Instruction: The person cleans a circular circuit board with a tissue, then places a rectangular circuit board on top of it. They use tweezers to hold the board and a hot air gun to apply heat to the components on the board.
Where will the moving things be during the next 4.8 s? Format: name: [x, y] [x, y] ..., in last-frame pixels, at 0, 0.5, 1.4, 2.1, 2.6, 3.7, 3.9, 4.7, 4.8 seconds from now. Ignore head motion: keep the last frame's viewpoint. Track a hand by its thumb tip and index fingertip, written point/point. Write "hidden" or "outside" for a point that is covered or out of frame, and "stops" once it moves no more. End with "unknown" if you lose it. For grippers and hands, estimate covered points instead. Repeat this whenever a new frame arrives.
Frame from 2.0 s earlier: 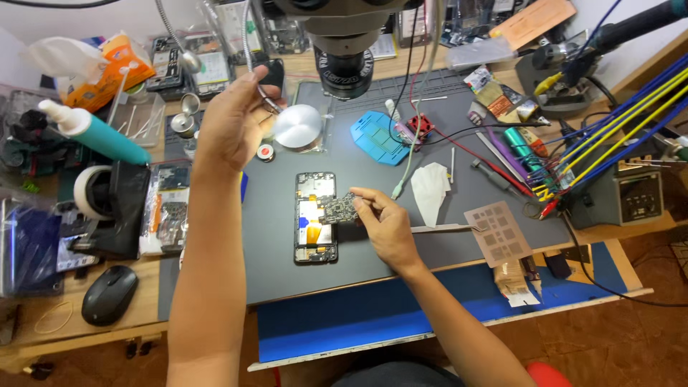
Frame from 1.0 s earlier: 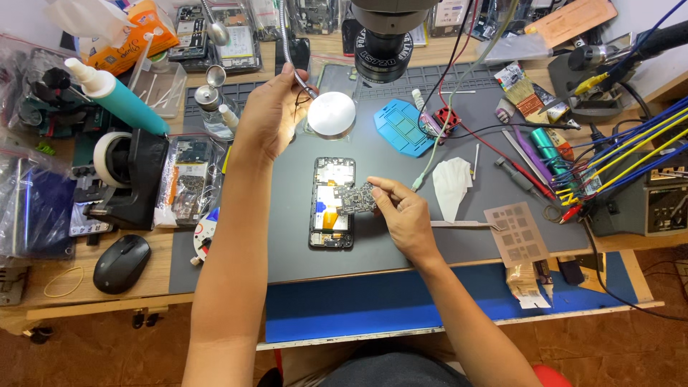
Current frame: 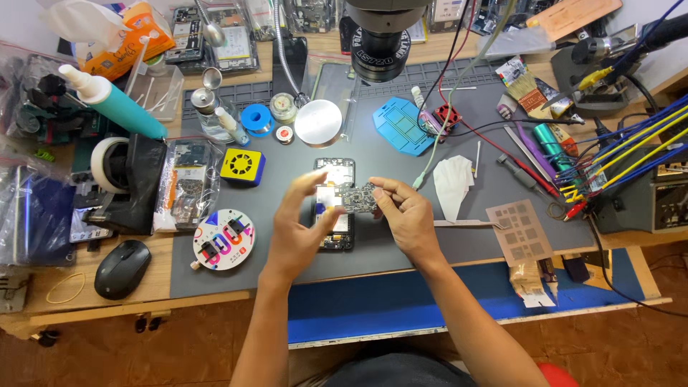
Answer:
small rectangular circuit board: [359, 199] [318, 209] [309, 205] [334, 219] [349, 213] [387, 195] [413, 224] stops
opened smartphone: [334, 204] [334, 204] [369, 193] [382, 120] stops
metal tweezers: [467, 223] [451, 225] hidden [399, 153] [400, 175] stops
round white board holder with colorful print: [224, 239] [224, 239] [224, 239] [224, 239] [228, 245] [338, 204] [343, 204] [339, 206] [335, 206]
white tissue: [454, 184] [454, 184] [454, 184] [454, 184] [454, 184] [454, 184] [454, 184] [418, 176] [382, 180]
left hand: [348, 211]/[327, 172] [324, 221]/[295, 191] [316, 220]/[285, 193] [307, 237]/[272, 201] [266, 261]/[201, 235] [316, 209]/[315, 191] [322, 210]/[323, 196] [309, 215]/[310, 207] [307, 215]/[303, 200]
right hand: [376, 192]/[372, 180] [447, 228]/[447, 218] [358, 223]/[392, 182] [402, 157]/[408, 135] [353, 225]/[346, 193] [380, 204]/[394, 185] [409, 234]/[417, 217] [439, 176]/[431, 161] [400, 182]/[395, 166]

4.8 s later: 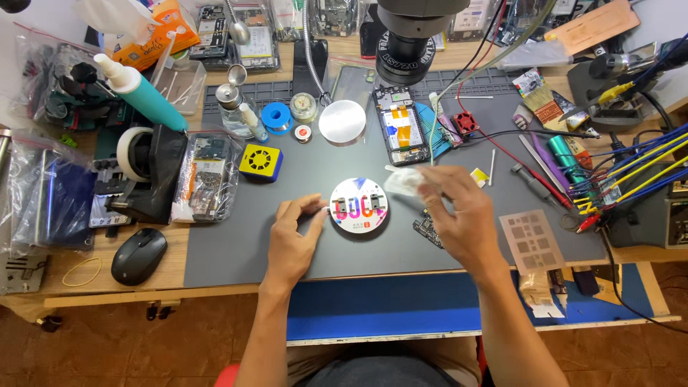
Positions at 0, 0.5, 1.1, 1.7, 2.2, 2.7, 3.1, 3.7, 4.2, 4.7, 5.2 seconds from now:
white tissue: [405, 182] [344, 211] [351, 194] [339, 197] [348, 188] [349, 185] [357, 182] [346, 184] [342, 182] [352, 178] [346, 168]
left hand: [325, 213]/[321, 198] [329, 215]/[327, 211] [329, 213]/[328, 212] [327, 210]/[326, 207] stops
right hand: [421, 184]/[417, 169] [351, 224]/[351, 217] [364, 209]/[359, 203] [345, 209]/[350, 205] [350, 208]/[357, 208] [349, 200]/[355, 204] [361, 194]/[366, 198] [347, 204]/[356, 205] [346, 196]/[355, 199] [358, 193]/[365, 196] [355, 179]/[362, 179]

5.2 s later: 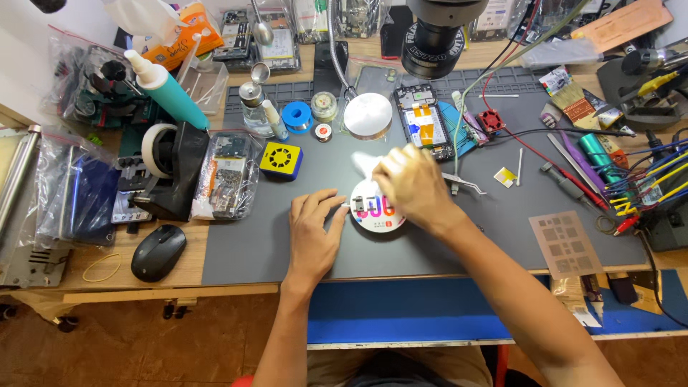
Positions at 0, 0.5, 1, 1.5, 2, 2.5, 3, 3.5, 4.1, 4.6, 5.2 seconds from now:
white tissue: [367, 164] [373, 176] [371, 190] [355, 198] [360, 202] [364, 187] [230, 112] hidden hidden [226, 98] [374, 183]
right hand: [375, 175]/[382, 176] [377, 186]/[386, 189] [377, 206]/[390, 208] [366, 218]/[370, 214] [364, 223]/[371, 225] [377, 205]/[378, 201] [232, 137]/[234, 118] [250, 85]/[248, 83] [254, 86]/[256, 92] [237, 95]/[234, 95] [387, 202]/[375, 200]

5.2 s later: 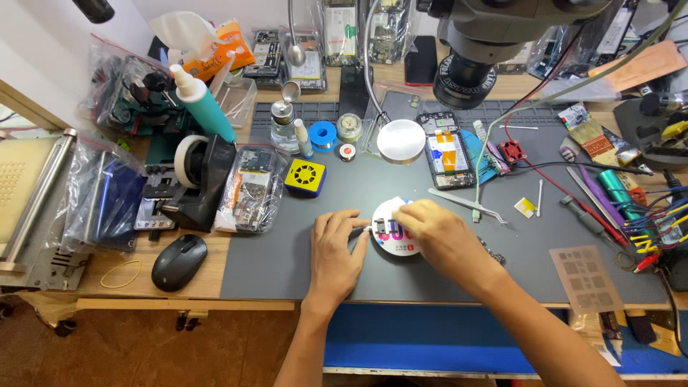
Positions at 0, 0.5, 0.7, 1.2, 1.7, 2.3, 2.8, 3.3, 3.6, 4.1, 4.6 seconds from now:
white tissue: [397, 206] hidden hidden hidden [379, 204] [409, 201] [417, 239] hidden hidden hidden hidden
right hand: [409, 226]/[397, 223] [394, 228]/[393, 229] [397, 216]/[402, 219] [406, 221]/[417, 222] [382, 211]/[382, 210] [413, 210]/[416, 211] [420, 247]/[416, 241] [394, 237]/[394, 236] [387, 244]/[388, 242] [392, 237]/[392, 235] [420, 224]/[421, 221]

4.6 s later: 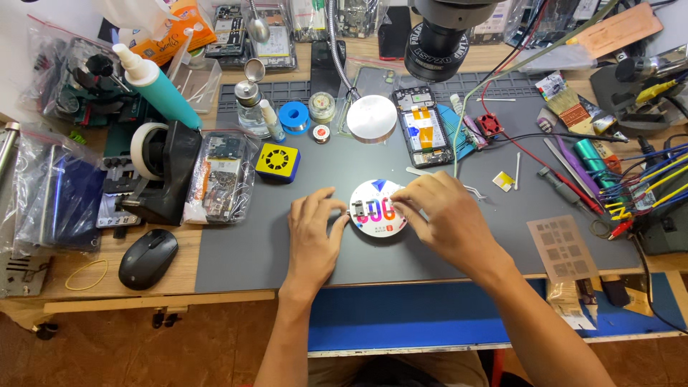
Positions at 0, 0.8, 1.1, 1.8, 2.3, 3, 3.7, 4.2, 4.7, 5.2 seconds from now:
white tissue: hidden [363, 179] [364, 181] hidden hidden hidden hidden hidden [384, 186] [393, 165]
right hand: [398, 204]/[398, 200] [368, 178]/[368, 179] [365, 193]/[369, 196] [407, 205]/[414, 204] [407, 207]/[412, 208] [409, 212]/[415, 213] [351, 205]/[360, 207] [357, 229]/[365, 224] [387, 194]/[385, 193] [391, 175]/[393, 167]

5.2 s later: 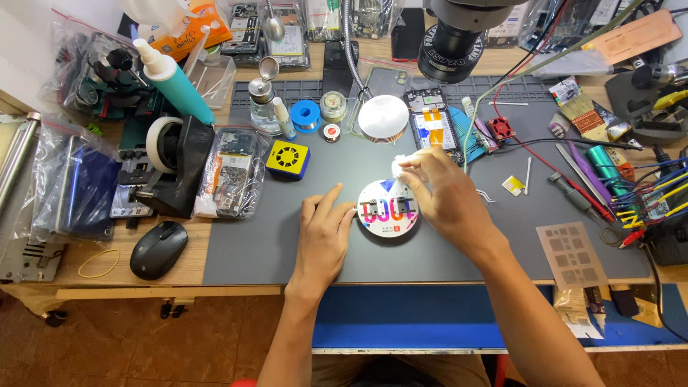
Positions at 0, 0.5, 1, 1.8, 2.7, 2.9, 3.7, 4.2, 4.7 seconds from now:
white tissue: [403, 166] [440, 166] [431, 186] [429, 198] [432, 199] [412, 206] [414, 203] [419, 206] [424, 206]
right hand: [402, 175]/[404, 168] [438, 174]/[438, 153] [436, 188]/[430, 182] [419, 198]/[424, 200] [419, 197]/[422, 195] [403, 208]/[407, 207] [404, 201]/[406, 204] [407, 204]/[414, 207] [412, 207]/[417, 206]

